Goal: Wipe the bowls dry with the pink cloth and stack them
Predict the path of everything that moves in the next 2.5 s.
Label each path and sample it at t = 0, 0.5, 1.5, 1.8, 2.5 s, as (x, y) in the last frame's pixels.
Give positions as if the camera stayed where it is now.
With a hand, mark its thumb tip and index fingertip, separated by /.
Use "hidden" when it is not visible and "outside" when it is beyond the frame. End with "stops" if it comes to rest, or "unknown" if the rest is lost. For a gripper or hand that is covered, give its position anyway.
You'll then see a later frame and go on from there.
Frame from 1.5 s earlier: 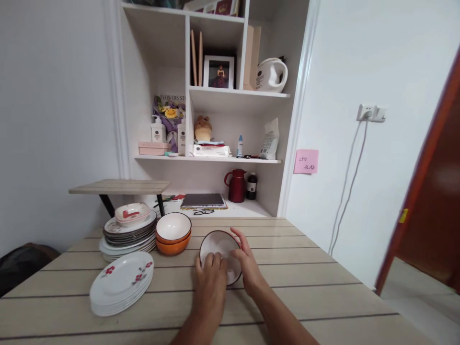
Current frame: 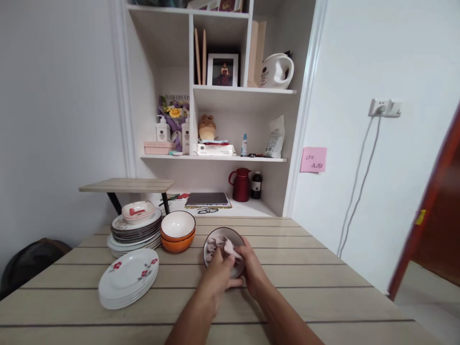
red bowl with white interior: (224, 253) (222, 252) (224, 254) (229, 246) (230, 245)
pink cloth: (222, 250) (229, 249) (234, 256) (237, 250) (235, 251)
left hand: (234, 253)/(231, 243) (237, 246)/(237, 240) (235, 257)/(250, 255) (232, 270)/(247, 280) (231, 254)/(237, 258)
right hand: (235, 248)/(232, 237) (236, 237)/(229, 234) (236, 235)/(228, 234) (243, 232)/(234, 239) (244, 234)/(242, 232)

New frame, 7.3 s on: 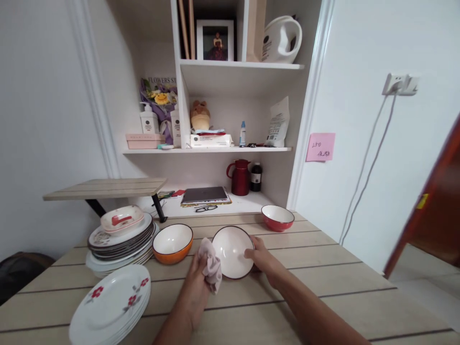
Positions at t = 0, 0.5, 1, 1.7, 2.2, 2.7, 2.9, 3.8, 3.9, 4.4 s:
pink cloth: (210, 264) (208, 261) (215, 263) (215, 270) (225, 261) (229, 262) (228, 264) (230, 267) (231, 267) (233, 266)
left hand: (210, 252)/(208, 250) (216, 261)/(206, 257) (231, 300)/(231, 268) (213, 277)/(219, 263) (220, 285)/(234, 268) (225, 282)/(239, 279) (213, 271)/(220, 259) (211, 269)/(219, 266) (215, 273)/(225, 271) (221, 294)/(236, 266)
right hand: (246, 255)/(242, 244) (242, 248)/(243, 232) (238, 242)/(235, 236) (239, 242)/(236, 239) (239, 241)/(234, 239) (239, 240)/(235, 240) stops

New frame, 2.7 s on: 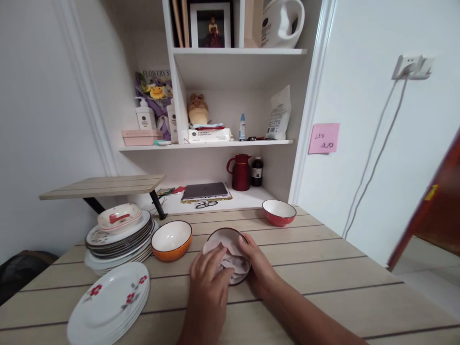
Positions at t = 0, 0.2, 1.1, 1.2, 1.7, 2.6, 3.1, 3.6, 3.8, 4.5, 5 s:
orange bowl with white interior: (229, 255) (229, 255) (229, 256) (228, 256) (230, 253) (228, 253) (236, 261) (238, 253) (238, 249) (210, 251) (245, 258)
pink cloth: (228, 258) (227, 260) (229, 264) (230, 263) (233, 261) (233, 259) (228, 261) (232, 249) (242, 257) (219, 253) (241, 261)
left hand: (224, 278)/(239, 275) (211, 267)/(219, 255) (209, 266)/(218, 263) (213, 269)/(223, 267) (220, 289)/(236, 261) (233, 276)/(248, 263) (228, 276)/(239, 272) (243, 261)/(252, 247) (242, 269)/(253, 263) (223, 269)/(230, 254) (249, 281)/(255, 273)

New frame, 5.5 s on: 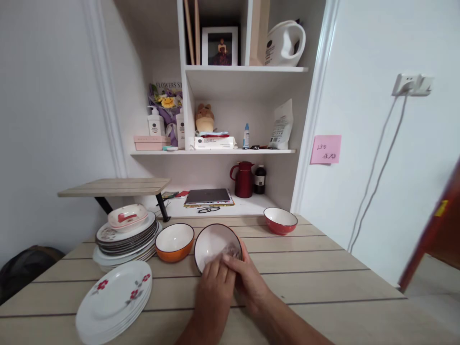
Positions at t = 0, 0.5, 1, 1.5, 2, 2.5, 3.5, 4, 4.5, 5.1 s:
orange bowl with white interior: (218, 251) (245, 265) (220, 252) (246, 268) (220, 252) (245, 266) (242, 262) (223, 254) (245, 265) (219, 253)
pink cloth: (226, 255) (245, 273) (224, 255) (249, 277) (225, 255) (243, 272) (239, 265) (230, 255) (246, 268) (229, 254)
left hand: (229, 274)/(236, 260) (250, 290)/(254, 283) (232, 272)/(238, 261) (250, 291)/(254, 286) (232, 271)/(239, 261) (247, 289)/(251, 284) (245, 287)/(249, 283) (238, 275)/(242, 264) (247, 289)/(253, 283) (232, 276)/(238, 262)
right hand: (227, 256)/(229, 234) (250, 242)/(241, 241) (231, 247)/(231, 235) (252, 240)/(243, 241) (231, 245)/(230, 234) (254, 241)/(244, 235) (252, 244)/(241, 231) (230, 255)/(229, 234) (255, 252)/(242, 234) (228, 265)/(228, 235)

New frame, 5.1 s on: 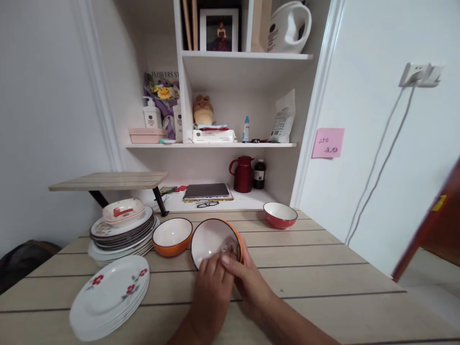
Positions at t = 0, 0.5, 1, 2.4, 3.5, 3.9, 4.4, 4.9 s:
orange bowl with white interior: (217, 248) (237, 259) hidden (243, 262) (232, 253) (222, 248) (235, 257) (219, 248)
pink cloth: (226, 249) (240, 264) (224, 251) (239, 264) (235, 256) (228, 248) (233, 260) (224, 251)
left hand: (230, 271)/(236, 257) (242, 282)/(248, 275) (230, 271)/(236, 256) (244, 284)/(248, 281) (237, 277)/(242, 269) (234, 272)/(242, 260) (240, 283)/(244, 278) (231, 274)/(237, 258)
right hand: (226, 260)/(226, 230) (247, 239)/(236, 232) unknown

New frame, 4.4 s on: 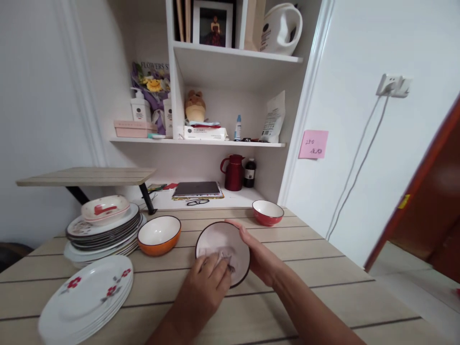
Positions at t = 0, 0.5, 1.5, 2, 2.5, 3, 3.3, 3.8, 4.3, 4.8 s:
orange bowl with white interior: (223, 254) (207, 246) (205, 248) (226, 254) (208, 250) (220, 253) (208, 247) (231, 258) (210, 244) (230, 259)
pink cloth: (221, 257) (212, 248) (211, 249) (225, 257) (215, 249) (224, 255) (215, 248) (232, 261) (211, 244) (233, 264)
left hand: (227, 279)/(231, 275) (219, 271)/(225, 255) (220, 271)/(226, 256) (228, 277)/(233, 273) (222, 270)/(229, 259) (223, 275)/(229, 270) (219, 268)/(225, 255) (232, 279)/(236, 275) (217, 266)/(224, 253) (232, 282)/(237, 276)
right hand: (240, 226)/(227, 223) (215, 244)/(217, 226) (217, 241)/(218, 225) (239, 234)/(229, 222) (217, 242)/(216, 227) (232, 247)/(224, 225) (215, 248)/(216, 227) (240, 233)/(230, 226) (218, 243)/(226, 222) (236, 235)/(228, 235)

